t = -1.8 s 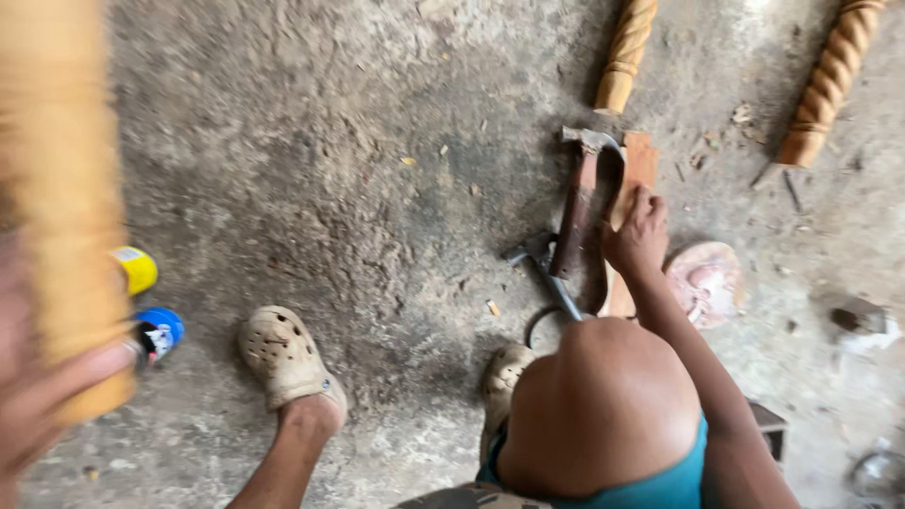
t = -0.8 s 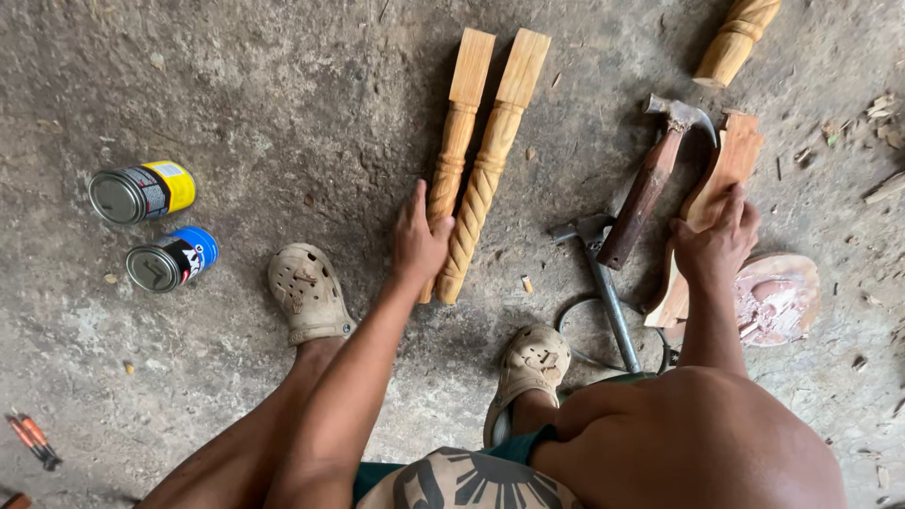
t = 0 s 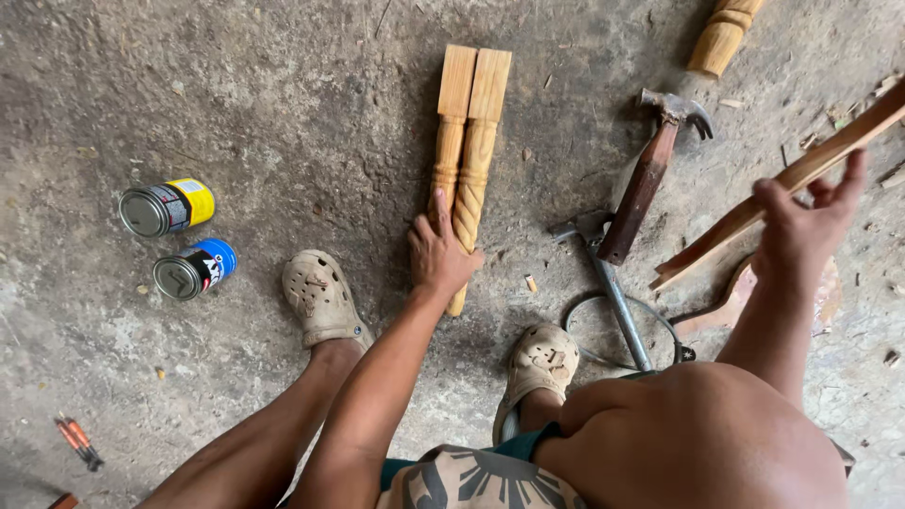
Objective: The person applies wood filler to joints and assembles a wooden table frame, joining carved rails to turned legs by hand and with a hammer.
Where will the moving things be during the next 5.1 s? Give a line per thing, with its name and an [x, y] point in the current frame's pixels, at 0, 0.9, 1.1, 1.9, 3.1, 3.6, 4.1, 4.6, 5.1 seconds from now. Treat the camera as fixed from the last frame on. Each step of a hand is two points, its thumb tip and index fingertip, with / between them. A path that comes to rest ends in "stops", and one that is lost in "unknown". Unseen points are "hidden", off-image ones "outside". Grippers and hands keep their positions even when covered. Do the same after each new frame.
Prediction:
darker turned wooden leg: [447, 167] [442, 206] [443, 205] [421, 217] [417, 205] [417, 205] [417, 205] [425, 209] [432, 218]
lighter turned wooden leg: [475, 173] [473, 206] stops
carved wooden rail: [792, 181] [751, 166] [739, 153] [646, 179] [587, 202] [334, 164] [517, 209] [625, 150] [643, 158]
wooden-handled claw hammer: [648, 173] [648, 173] [648, 173] [648, 173] [648, 173] [689, 179] [684, 224] stops
left hand: [475, 255]/[434, 189] [440, 235]/[420, 220] [443, 214]/[423, 194] [431, 220]/[401, 199] [554, 271]/[534, 179] [374, 194]/[293, 146] [494, 207]/[522, 165] [445, 241]/[402, 200] [454, 255]/[415, 213]
right hand: [756, 196]/[865, 158] [799, 168]/[786, 150] [789, 173]/[767, 152] [662, 194]/[660, 183] [581, 231]/[577, 201] [668, 218]/[703, 172] [659, 173]/[664, 133] [749, 184]/[733, 192] [762, 197]/[744, 203]

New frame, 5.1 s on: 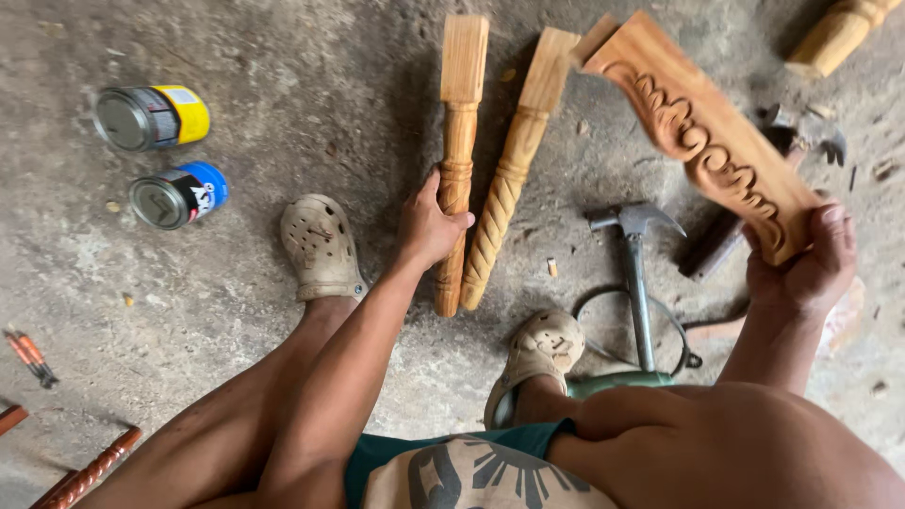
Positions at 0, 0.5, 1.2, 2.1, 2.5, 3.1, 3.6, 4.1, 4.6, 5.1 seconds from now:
darker turned wooden leg: [457, 167] [579, 178] [570, 183] stops
lighter turned wooden leg: [511, 173] [511, 173] [511, 173] [511, 162] [505, 161] [485, 159] [493, 160] [487, 161] [496, 163] [513, 162]
carved wooden rail: [707, 139] [765, 126] [786, 131] [750, 127] stops
left hand: [475, 212]/[439, 158] [575, 240]/[552, 182] [472, 214]/[461, 190] [496, 246]/[469, 206] [486, 244]/[468, 211] [485, 245]/[451, 202] [489, 245]/[457, 207] [481, 243]/[453, 208] [492, 243]/[468, 220] [511, 247]/[482, 218]
right hand: [830, 207]/[806, 211] [882, 213]/[862, 206] [888, 216]/[860, 207] [828, 203]/[808, 192] [824, 202]/[808, 191] [823, 200]/[802, 188] stops

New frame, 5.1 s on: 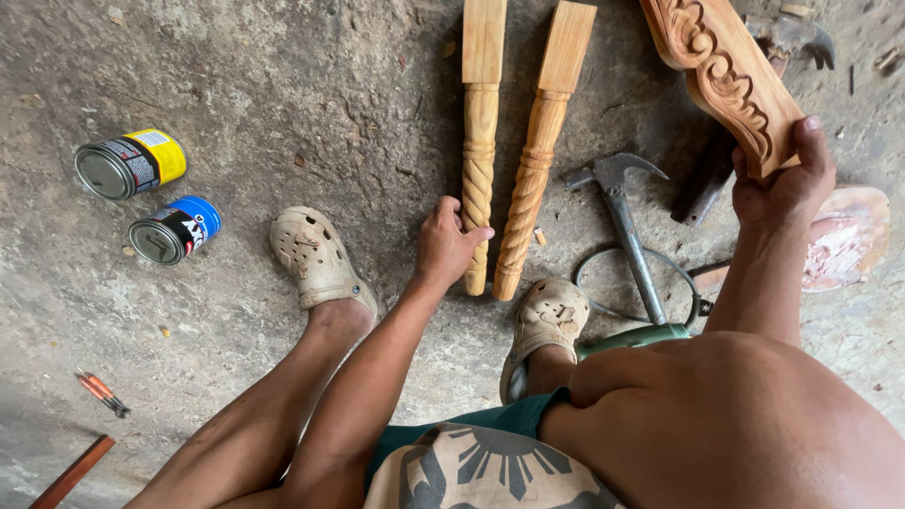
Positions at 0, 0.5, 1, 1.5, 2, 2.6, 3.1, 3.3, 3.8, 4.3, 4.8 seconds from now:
darker turned wooden leg: [536, 156] [542, 153] [479, 149] [394, 149] stops
lighter turned wooden leg: [479, 147] [482, 149] [482, 149] [482, 149] [482, 149] [484, 151] [524, 158] [530, 150] [522, 153] stops
carved wooden rail: [718, 59] [720, 70] [726, 68] [718, 60] [717, 58] [714, 65] [710, 48] [615, 85] [581, 162] [602, 252] [606, 263]
putty knife: hidden hidden hidden hidden hidden hidden hidden hidden [792, 299] [762, 313] [766, 310]
left hand: [492, 233]/[459, 209] [558, 216]/[532, 149] [486, 195]/[464, 101] [411, 189]/[366, 123] [412, 209]/[371, 167] [490, 199]/[448, 156] [531, 202]/[502, 168] [552, 219]/[537, 152] [585, 207]/[585, 106] [658, 291]/[700, 233] [661, 303]/[700, 267]
right hand: [814, 124]/[790, 115] [816, 127]/[790, 115] [813, 122]/[788, 113] [817, 120]/[787, 105] [795, 123]/[798, 114] [788, 139]/[790, 126] [807, 139]/[813, 124] [749, 145]/[761, 116] [796, 284]/[813, 286] [752, 342]/[771, 324] [758, 337]/[775, 322]

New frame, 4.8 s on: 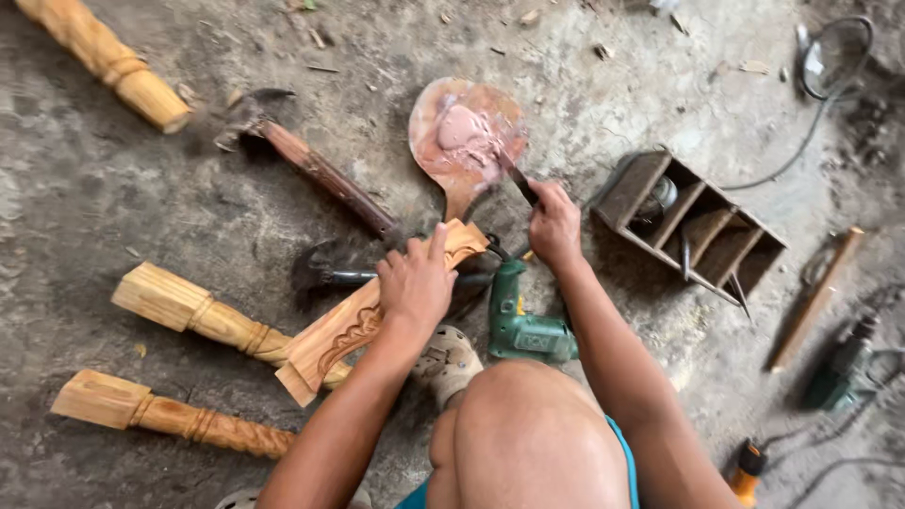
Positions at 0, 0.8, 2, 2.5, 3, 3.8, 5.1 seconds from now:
carved wooden rail: [379, 308] [376, 298] [198, 466] outside outside outside [182, 477]
putty knife: [519, 181] [522, 154] [388, 310] [328, 490] [301, 490] [307, 460] [262, 493]
left hand: [451, 273]/[436, 225] [446, 266]/[433, 216] [276, 420]/[217, 378] [264, 506]/outside [245, 496]/outside [244, 474]/[175, 464] [236, 469]/[119, 468]
right hand: [541, 199]/[532, 181] [555, 170]/[525, 154] [419, 319]/[402, 290] [367, 494]/[334, 496] [342, 489]/[319, 499] [352, 460]/[322, 463] [315, 495]/[287, 496]

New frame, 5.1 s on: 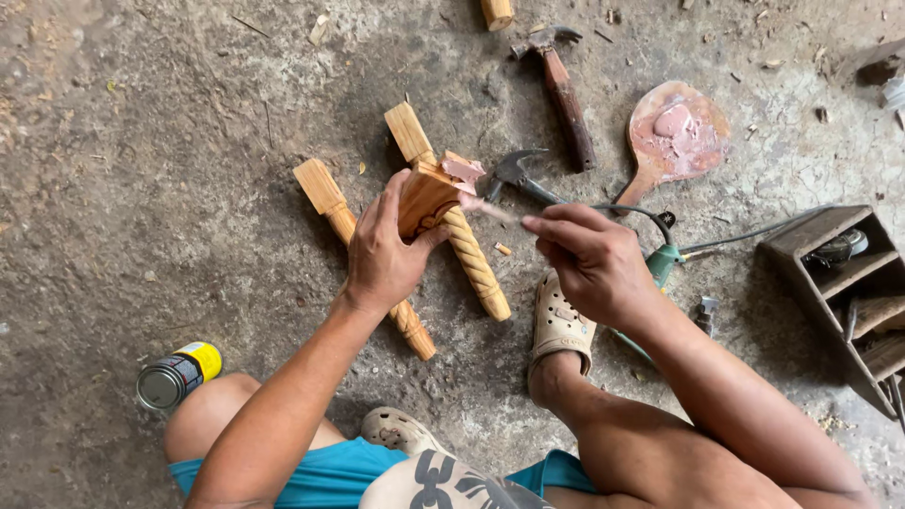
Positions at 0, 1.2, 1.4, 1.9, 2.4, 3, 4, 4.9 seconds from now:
carved wooden rail: [421, 205] [382, 242] [390, 241] [366, 209] [366, 197] [388, 205] [342, 237] [338, 230]
putty knife: [506, 216] [495, 225] [486, 214] [684, 155] [685, 172] [687, 159] [538, 172] [501, 195]
left hand: [451, 229]/[400, 166] [427, 224]/[418, 173] [426, 221]/[418, 172] [372, 221]/[379, 177] [375, 203]/[378, 159] [426, 212]/[388, 160] [411, 234]/[421, 198] [412, 232]/[422, 194]
right hand: [538, 244]/[524, 227] [515, 257]/[494, 231] [536, 241]/[515, 218] [697, 166]/[694, 161] [685, 196]/[675, 162] [684, 183]/[682, 164] [563, 187]/[554, 179] [541, 214]/[521, 196]

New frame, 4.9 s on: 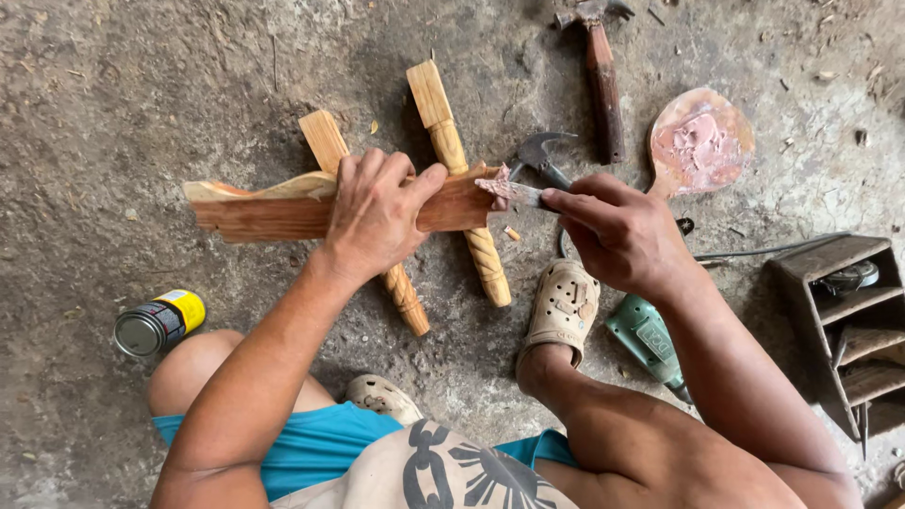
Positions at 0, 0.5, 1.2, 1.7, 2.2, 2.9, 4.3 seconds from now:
carved wooden rail: [345, 206] [359, 197] [400, 146] [330, 119] [303, 126] [282, 111] [409, 147]
putty knife: [529, 195] [539, 196] [621, 171] [549, 203] [496, 219] [510, 206] [475, 202]
left hand: [423, 216]/[440, 179] [441, 205]/[436, 156] [437, 180]/[411, 110] [384, 155]/[392, 143] [303, 122]/[327, 91] [298, 119]/[307, 76] [391, 122]/[430, 130]
right hand: [569, 221]/[552, 200] [569, 223]/[550, 206] [644, 203]/[617, 186] [572, 229]/[558, 209] [518, 243]/[512, 216] [540, 238]/[526, 214] [517, 213]/[496, 203]

